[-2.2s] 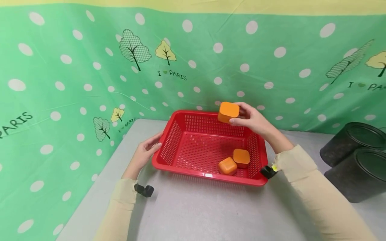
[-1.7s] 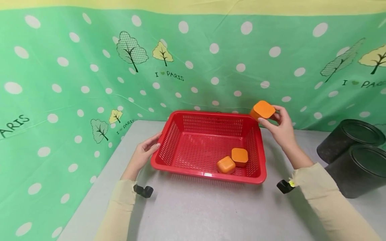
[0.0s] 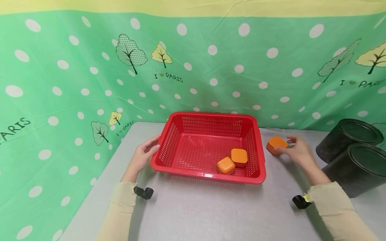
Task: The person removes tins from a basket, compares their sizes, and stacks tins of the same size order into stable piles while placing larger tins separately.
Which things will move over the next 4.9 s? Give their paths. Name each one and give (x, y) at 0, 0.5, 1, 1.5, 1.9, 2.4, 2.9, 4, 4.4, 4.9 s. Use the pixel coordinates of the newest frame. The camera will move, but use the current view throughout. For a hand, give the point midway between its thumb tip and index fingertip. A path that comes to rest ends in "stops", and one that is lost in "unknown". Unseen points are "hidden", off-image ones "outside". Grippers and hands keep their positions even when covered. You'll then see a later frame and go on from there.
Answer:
orange square tin: (226, 165) (226, 165) (226, 165) (226, 165) (226, 165) (226, 165) (222, 166) (216, 168) (215, 167) (213, 166)
right hand: (282, 143) (282, 130) (267, 130) (249, 136) (236, 145) (227, 159) (223, 165) (218, 171) (217, 169) (215, 164)

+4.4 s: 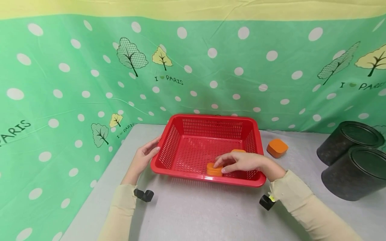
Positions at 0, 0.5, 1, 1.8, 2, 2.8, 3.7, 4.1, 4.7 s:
orange square tin: (215, 169) (213, 168) (218, 170) (217, 167) (217, 167) (228, 148) (264, 133) (279, 133) (283, 141)
right hand: (217, 172) (215, 166) (214, 170) (214, 167) (215, 165) (227, 148) (265, 130) (281, 132) (284, 139)

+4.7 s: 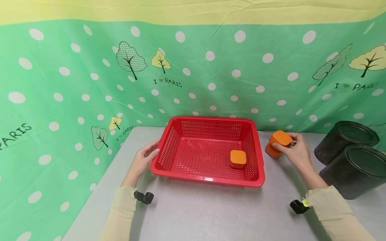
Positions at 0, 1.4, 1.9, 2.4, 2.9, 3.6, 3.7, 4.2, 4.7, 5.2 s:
orange square tin: (238, 159) (238, 159) (238, 159) (238, 159) (233, 160) (226, 173) (224, 172) (224, 173) (224, 173) (218, 170)
right hand: (282, 139) (285, 135) (268, 134) (240, 147) (228, 157) (226, 169) (226, 170) (225, 172) (226, 174) (220, 170)

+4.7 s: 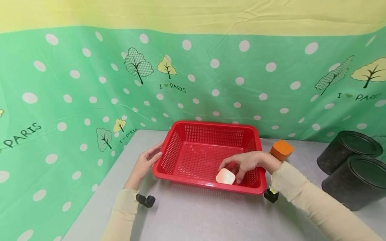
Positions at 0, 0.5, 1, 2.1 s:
orange square tin: (226, 177) (220, 174) (231, 147) (286, 143)
right hand: (227, 179) (222, 175) (234, 148) (291, 144)

